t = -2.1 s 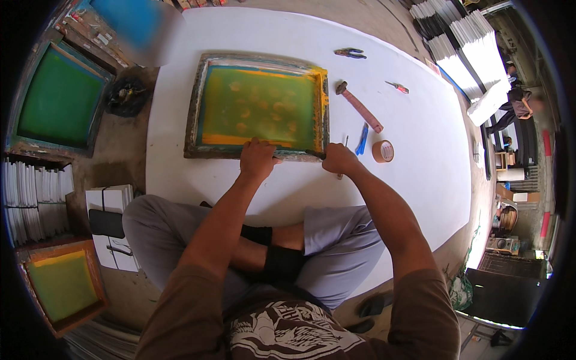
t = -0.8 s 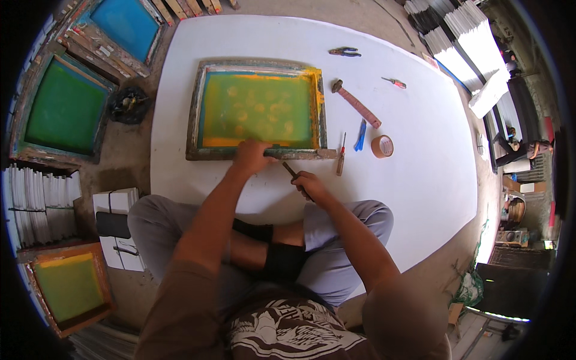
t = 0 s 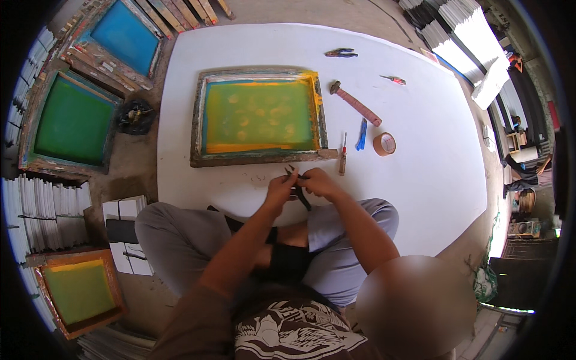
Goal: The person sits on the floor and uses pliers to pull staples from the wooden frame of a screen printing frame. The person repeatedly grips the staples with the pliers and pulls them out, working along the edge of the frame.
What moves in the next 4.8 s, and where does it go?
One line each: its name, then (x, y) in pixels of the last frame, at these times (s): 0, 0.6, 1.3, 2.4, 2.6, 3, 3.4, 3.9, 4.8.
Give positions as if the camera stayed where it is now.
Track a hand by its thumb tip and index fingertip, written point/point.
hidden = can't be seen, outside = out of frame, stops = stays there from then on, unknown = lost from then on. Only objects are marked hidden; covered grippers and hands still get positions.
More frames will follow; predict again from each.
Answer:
black-handled pliers: (298, 184) (325, 165) (306, 159) (312, 158) (316, 162) (317, 166) (317, 168) (300, 177) (294, 177)
left hand: (295, 169)/(298, 178) (308, 156)/(316, 159) (310, 159)/(315, 165) (275, 167)/(269, 153) (274, 167)/(269, 153) (275, 167)/(270, 153) (275, 166)/(272, 153) (287, 157)/(280, 147) (232, 156)/(238, 165)
right hand: (296, 180)/(304, 188) (317, 158)/(322, 155) (315, 159)/(319, 155) (326, 165)/(326, 163) (325, 168)/(323, 164) (322, 171)/(319, 166) (312, 177)/(314, 172) (300, 187)/(307, 181) (293, 176)/(296, 181)

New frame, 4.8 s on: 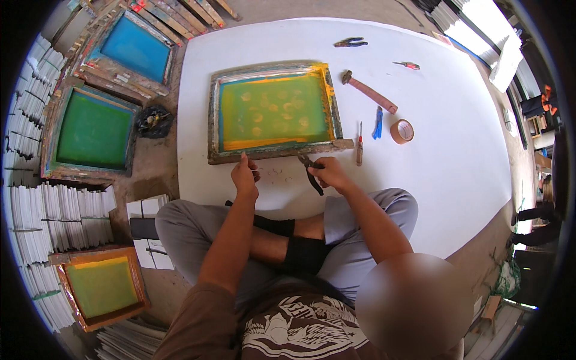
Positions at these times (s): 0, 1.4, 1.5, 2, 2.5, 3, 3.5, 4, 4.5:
black-handled pliers: (311, 169) (312, 164) (309, 162) (312, 158) (310, 157) (315, 160) (314, 156) (318, 159) (288, 183)
left hand: (248, 152)/(254, 161) (301, 151)/(302, 146) (299, 149)/(301, 146) (294, 160)/(295, 146) (297, 163)/(297, 148) (297, 163)/(298, 148) (291, 160)/(289, 147) (290, 160)/(289, 147) (266, 158)/(259, 146)
right hand: (309, 169)/(312, 173) (311, 161)/(313, 170) (310, 159)/(312, 168) (313, 155)/(317, 163) (313, 153)/(316, 163) (307, 164)/(318, 159) (312, 170)/(321, 164) (311, 167)/(312, 165) (284, 189)/(292, 186)

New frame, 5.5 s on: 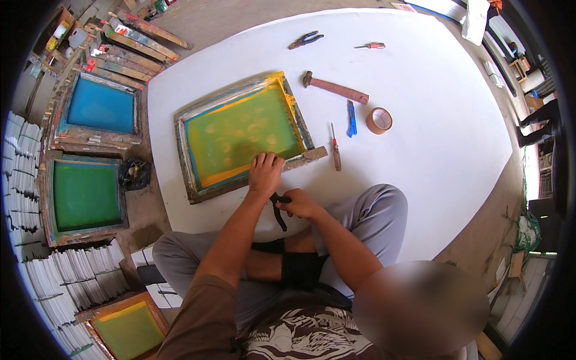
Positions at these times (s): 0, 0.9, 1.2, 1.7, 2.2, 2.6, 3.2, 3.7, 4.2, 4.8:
black-handled pliers: (277, 204) (283, 203) (288, 189) (286, 176) (286, 175) (283, 174) (283, 178) (286, 175) (289, 170) (276, 197)
left hand: (282, 166)/(281, 162) (281, 163)/(281, 162) (266, 155)/(261, 156) (282, 177)/(280, 185) (283, 174)/(280, 184) (279, 173)/(278, 184) (269, 171)/(279, 185) (274, 171)/(279, 182) (262, 184)/(255, 169) (250, 175)/(246, 163)
right hand: (277, 204)/(284, 208) (283, 205)/(289, 206) (290, 188)/(296, 188) (290, 175)/(296, 178) (292, 173)/(295, 172) (286, 173)/(292, 169) (278, 188)/(295, 171) (286, 183)/(296, 176) (292, 182)/(298, 175) (276, 203)/(282, 196)

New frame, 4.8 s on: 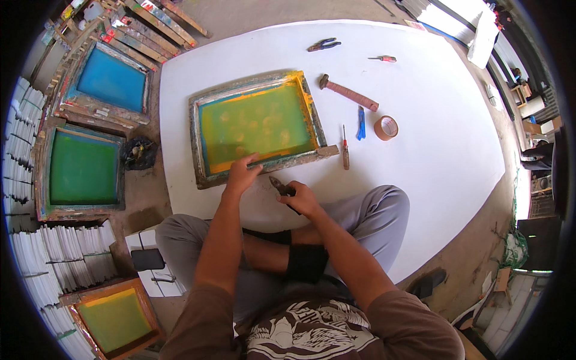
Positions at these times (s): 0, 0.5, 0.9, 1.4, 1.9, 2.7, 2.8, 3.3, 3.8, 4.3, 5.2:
black-handled pliers: (284, 190) (278, 195) (285, 191) (284, 191) (287, 188) (291, 170) (291, 170) (294, 165) (295, 165) (295, 165) (274, 196)
left hand: (261, 165)/(257, 154) (260, 161)/(257, 155) (292, 158)/(290, 155) (291, 157)/(288, 154) (294, 154)/(287, 155) (289, 172)/(286, 171) (289, 172)/(287, 172) (273, 166)/(270, 163) (271, 175)/(264, 161) (270, 173)/(264, 161) (250, 161)/(245, 160)
right hand: (283, 196)/(288, 190) (280, 195)/(283, 193) (286, 191)/(290, 189) (284, 191)/(288, 189) (290, 188)/(291, 189) (297, 165)/(303, 167) (295, 165)/(302, 167) (286, 173)/(303, 167) (297, 177)/(304, 170) (299, 179)/(304, 170) (273, 199)/(279, 198)

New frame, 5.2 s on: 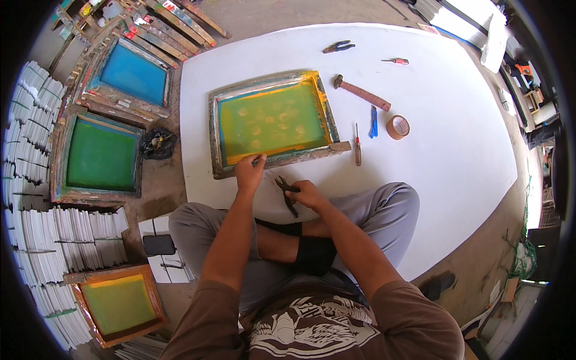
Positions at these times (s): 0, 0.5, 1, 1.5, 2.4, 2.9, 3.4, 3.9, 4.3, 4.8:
black-handled pliers: (287, 191) (314, 169) (315, 167) (313, 167) (302, 163) (302, 167) (304, 161) (306, 164) (289, 186) (284, 188)
left hand: (265, 156)/(260, 155) (300, 155)/(298, 152) (302, 157)/(299, 153) (301, 154)/(299, 153) (300, 167)/(298, 171) (292, 174)/(298, 171) (272, 161)/(270, 151) (278, 170)/(271, 158) (271, 169)/(275, 173) (270, 170)/(275, 172)
right hand: (286, 194)/(291, 193) (314, 171)/(320, 173) (316, 166)/(321, 169) (315, 166)/(317, 171) (304, 162)/(308, 162) (295, 165)/(309, 171) (300, 170)/(312, 169) (302, 173)/(303, 171) (285, 179)/(283, 184) (285, 187)/(285, 189)

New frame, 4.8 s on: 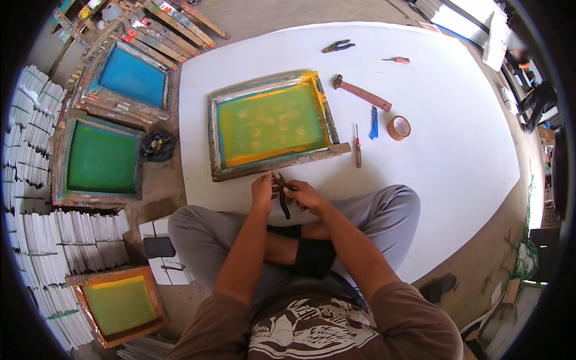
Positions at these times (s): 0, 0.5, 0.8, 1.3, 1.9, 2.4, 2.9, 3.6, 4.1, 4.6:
black-handled pliers: (284, 190) (297, 176) (316, 168) (312, 182) (311, 185) (311, 184) (313, 174) (305, 173) (297, 170) (299, 168)
left hand: (269, 172)/(275, 174) (287, 161)/(287, 165) (299, 155)/(298, 154) (299, 156)/(297, 154) (298, 165)/(300, 158) (293, 173)/(291, 170) (299, 156)/(297, 155) (298, 148)/(292, 151) (293, 164)/(286, 171) (297, 169)/(296, 174)
right hand: (284, 189)/(285, 191) (298, 173)/(300, 177) (315, 165)/(319, 168) (312, 181)/(318, 180) (311, 186)/(316, 182) (311, 184)/(315, 181) (314, 175)/(319, 176) (309, 168)/(310, 176) (302, 166)/(302, 172) (299, 163)/(309, 167)

